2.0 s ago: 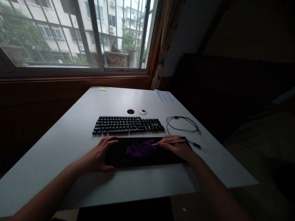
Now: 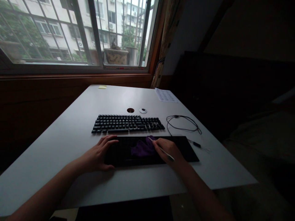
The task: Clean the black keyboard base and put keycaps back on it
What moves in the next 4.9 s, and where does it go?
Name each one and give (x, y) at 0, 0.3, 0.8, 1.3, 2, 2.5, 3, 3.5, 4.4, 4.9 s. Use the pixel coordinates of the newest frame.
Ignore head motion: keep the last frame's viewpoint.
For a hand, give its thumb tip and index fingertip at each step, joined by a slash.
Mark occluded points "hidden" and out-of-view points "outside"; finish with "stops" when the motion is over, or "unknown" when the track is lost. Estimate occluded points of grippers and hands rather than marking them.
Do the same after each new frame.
purple cleaning cloth: (144, 148) (144, 148) (142, 148) (141, 149) (140, 149) (140, 149) (139, 149) (139, 149) (136, 148) (135, 148)
small white-handled brush: (161, 149) (161, 147) (156, 150) (153, 150) (152, 151) (151, 151) (150, 151) (152, 150) (145, 150) (143, 148)
right hand: (155, 143)/(156, 150) (154, 142)/(158, 149) (150, 144)/(150, 150) (148, 143)/(150, 151) (146, 144)/(148, 151) (144, 144)/(147, 151) (144, 144)/(146, 151) (144, 144)/(148, 152) (140, 143)/(142, 150) (135, 144)/(136, 149)

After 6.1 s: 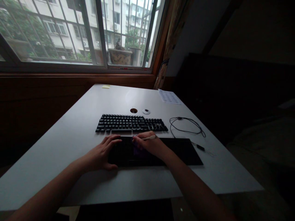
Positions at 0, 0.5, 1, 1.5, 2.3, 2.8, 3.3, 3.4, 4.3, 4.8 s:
purple cleaning cloth: (139, 149) (138, 148) (137, 148) (135, 149) (131, 146) (126, 142) (125, 140) (124, 141) (123, 140) (124, 143)
small white-handled brush: (144, 139) (143, 138) (142, 133) (134, 132) (135, 134) (132, 134) (132, 137) stops
right hand: (134, 137)/(135, 144) (133, 137)/(134, 144) (132, 134)/(136, 139) (126, 133)/(130, 140) (126, 133)/(130, 140) (123, 133)/(128, 140) (123, 135)/(127, 141) (123, 135)/(127, 141) (124, 135)/(128, 142) (125, 138)/(127, 145)

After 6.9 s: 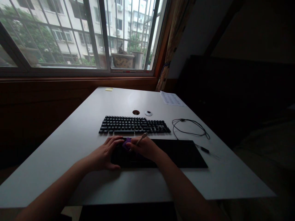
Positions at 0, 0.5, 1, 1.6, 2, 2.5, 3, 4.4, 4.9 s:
purple cleaning cloth: (128, 144) (127, 146) (128, 149) (147, 152) (144, 153) (147, 153) (143, 153) (152, 153) (150, 154)
small white-handled brush: (139, 141) (136, 139) (143, 144) (167, 147) (163, 150) (166, 149) (161, 152) (176, 150) (169, 148)
right hand: (127, 145)/(131, 150) (127, 139)/(131, 147) (131, 150)/(136, 153) (156, 153)/(157, 154) (151, 156)/(151, 156) (153, 154)/(155, 155) (147, 156)/(146, 156) (162, 149)/(166, 157) (157, 147)/(160, 155)

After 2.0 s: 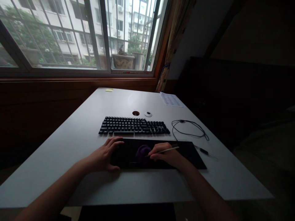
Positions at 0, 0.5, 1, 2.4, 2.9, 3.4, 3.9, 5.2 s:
purple cleaning cloth: (143, 153) (146, 154) (143, 154) (151, 154) (149, 155) (147, 155) (146, 157) (140, 162)
small white-handled brush: (162, 151) (165, 150) (160, 153) (175, 152) (168, 150) (160, 153) (159, 153) (150, 152)
right hand: (150, 157)/(150, 157) (152, 155)/(154, 156) (146, 157)/(145, 157) (162, 150)/(165, 158) (156, 148)/(159, 156) (149, 151)/(153, 161) (148, 150)/(154, 160) (140, 150)/(146, 160)

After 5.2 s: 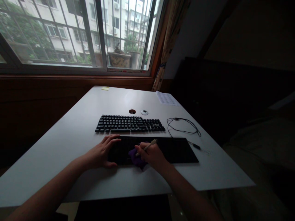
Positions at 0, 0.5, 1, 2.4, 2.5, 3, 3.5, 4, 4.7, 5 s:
purple cleaning cloth: (137, 158) (135, 157) (138, 156) (143, 150) (143, 151) (150, 150) (168, 152) (163, 151) (158, 155) (158, 155)
small white-handled brush: (146, 148) (145, 147) (151, 146) (161, 141) (162, 141) (171, 140) (186, 143) (180, 146) (164, 145) (164, 144)
right hand: (137, 146)/(143, 156) (134, 144)/(141, 154) (141, 142)/(145, 153) (152, 137)/(152, 147) (153, 137)/(153, 147) (160, 137)/(164, 149) (174, 138)/(176, 149) (166, 145)/(167, 148) (155, 142)/(159, 153) (155, 142)/(160, 152)

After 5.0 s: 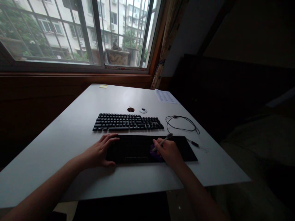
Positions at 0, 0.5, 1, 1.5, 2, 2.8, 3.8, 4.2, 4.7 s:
purple cleaning cloth: (156, 153) (155, 152) (152, 154) (152, 155) (149, 155) (151, 155) (160, 154) stops
small white-handled brush: (162, 142) (162, 144) (158, 146) (159, 145) (155, 146) (162, 149) (175, 151) (170, 151) (172, 150)
right hand: (153, 140)/(158, 150) (154, 141)/(157, 151) (149, 142)/(152, 151) (150, 142)/(153, 152) (146, 143)/(149, 151) (152, 146)/(156, 155) (162, 147)/(164, 156) (159, 146)/(161, 155) (161, 145)/(162, 153)

